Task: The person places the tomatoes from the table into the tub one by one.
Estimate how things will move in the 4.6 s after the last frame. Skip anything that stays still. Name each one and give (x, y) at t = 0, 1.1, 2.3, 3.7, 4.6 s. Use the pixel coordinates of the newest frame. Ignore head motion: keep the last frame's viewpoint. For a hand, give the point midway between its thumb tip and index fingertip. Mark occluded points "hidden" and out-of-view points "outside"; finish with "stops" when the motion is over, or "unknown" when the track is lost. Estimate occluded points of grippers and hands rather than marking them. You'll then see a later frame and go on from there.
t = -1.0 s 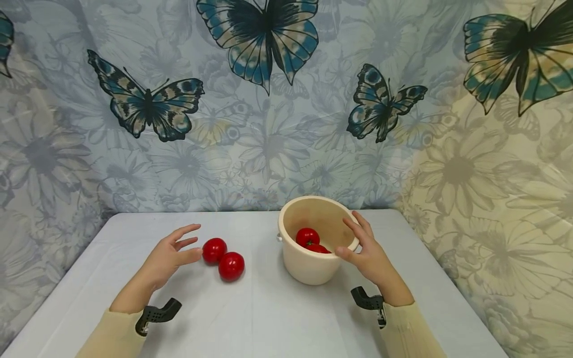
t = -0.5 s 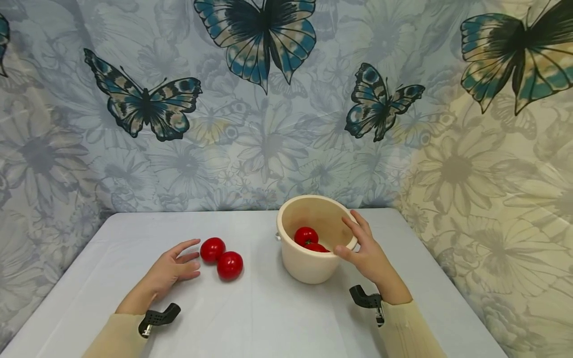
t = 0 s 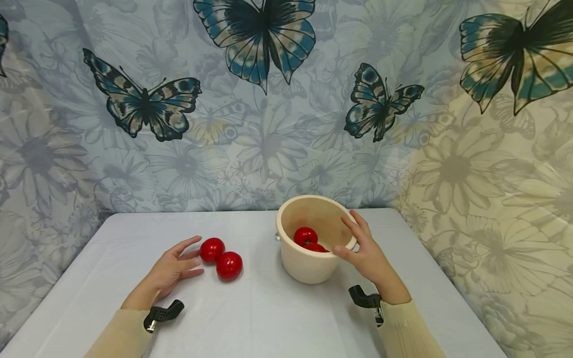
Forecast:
red tomato: (212, 251) (214, 249) (209, 234) (284, 200) (297, 234)
left hand: (207, 251) (223, 243) (215, 225) (296, 194) (302, 203)

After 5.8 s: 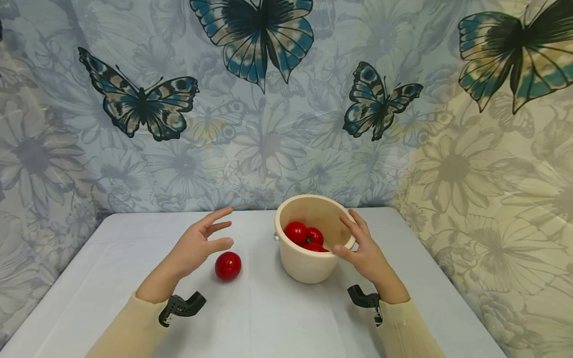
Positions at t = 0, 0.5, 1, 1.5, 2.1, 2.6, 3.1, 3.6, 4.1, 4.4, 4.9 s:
red tomato: (228, 266) (228, 266) (228, 266) (228, 266) (228, 265) (236, 265) (235, 265) (246, 259) (273, 228) (291, 216) (305, 210)
left hand: (240, 225) (217, 249) (212, 263) (226, 267) (239, 263) (247, 264) (245, 263) (257, 255) (284, 224) (301, 212) (317, 205)

